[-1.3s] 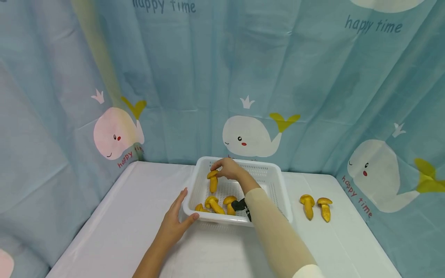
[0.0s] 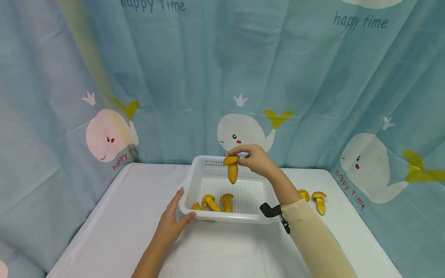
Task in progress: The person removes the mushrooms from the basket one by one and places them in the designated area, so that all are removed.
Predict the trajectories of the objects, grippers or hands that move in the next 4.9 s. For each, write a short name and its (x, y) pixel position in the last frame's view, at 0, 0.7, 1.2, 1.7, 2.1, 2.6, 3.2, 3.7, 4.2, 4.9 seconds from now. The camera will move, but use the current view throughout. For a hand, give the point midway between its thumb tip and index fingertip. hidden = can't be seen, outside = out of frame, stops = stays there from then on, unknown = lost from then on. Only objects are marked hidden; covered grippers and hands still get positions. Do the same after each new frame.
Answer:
yellow mushroom: (232, 168) (268, 172) (289, 177) (312, 181) (324, 184) (334, 190) (337, 199) (336, 202) stops
right hand: (228, 158) (264, 162) (287, 166) (312, 171) (323, 175) (334, 181) (335, 190) (335, 195) (336, 196) (335, 193)

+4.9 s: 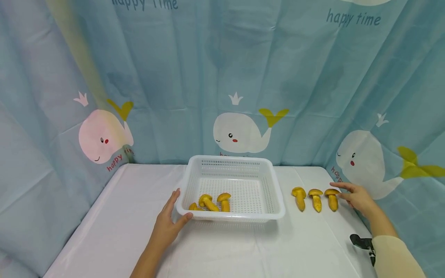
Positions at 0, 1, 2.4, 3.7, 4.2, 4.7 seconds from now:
right hand: (332, 190) (293, 172) (215, 183) (217, 200) (219, 198) (221, 188)

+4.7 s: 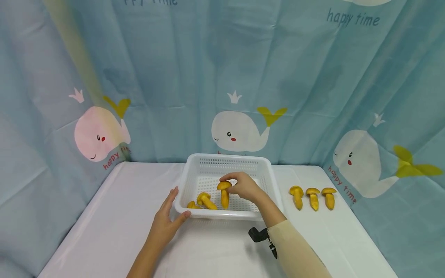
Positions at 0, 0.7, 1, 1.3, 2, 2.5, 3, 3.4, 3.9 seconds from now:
yellow mushroom: (225, 194) (238, 194) (245, 197) (253, 199) (275, 203) (289, 203) (305, 209) (306, 213) (306, 219)
right hand: (219, 188) (233, 187) (241, 189) (249, 190) (272, 195) (285, 194) (301, 200) (301, 205) (300, 211)

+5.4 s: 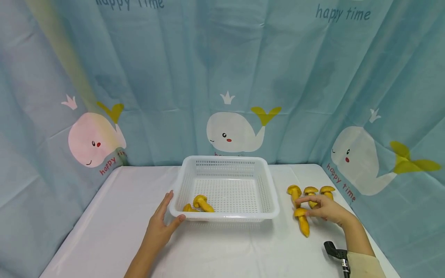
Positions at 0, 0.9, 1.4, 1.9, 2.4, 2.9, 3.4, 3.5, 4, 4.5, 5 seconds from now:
right hand: (298, 210) (289, 179) (261, 165) (232, 155) (214, 156) (198, 170) (191, 184) (191, 186) (191, 194) (191, 200) (192, 202)

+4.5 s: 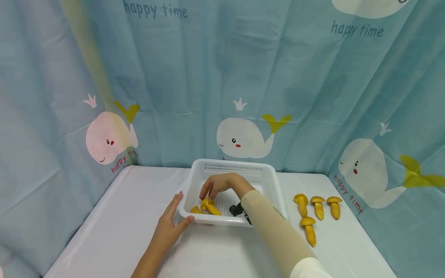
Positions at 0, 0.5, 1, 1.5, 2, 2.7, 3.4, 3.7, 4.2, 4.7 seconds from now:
yellow mushroom: (211, 207) (210, 206) (212, 204) (212, 193) (213, 189) (225, 188) (244, 195) (255, 201) (273, 210) (290, 213)
right hand: (200, 202) (201, 204) (201, 199) (202, 188) (204, 182) (219, 179) (241, 186) (254, 192) (273, 199) (290, 203)

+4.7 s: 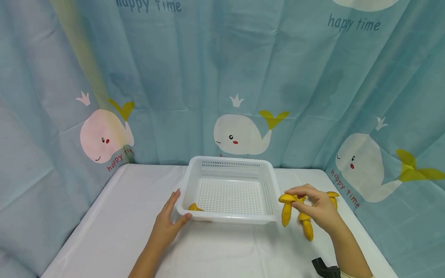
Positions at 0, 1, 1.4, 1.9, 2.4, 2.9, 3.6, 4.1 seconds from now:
yellow mushroom: (286, 209) (312, 210) (317, 214) (321, 220) (324, 223) stops
right hand: (287, 199) (311, 202) (318, 206) (320, 211) (322, 213) stops

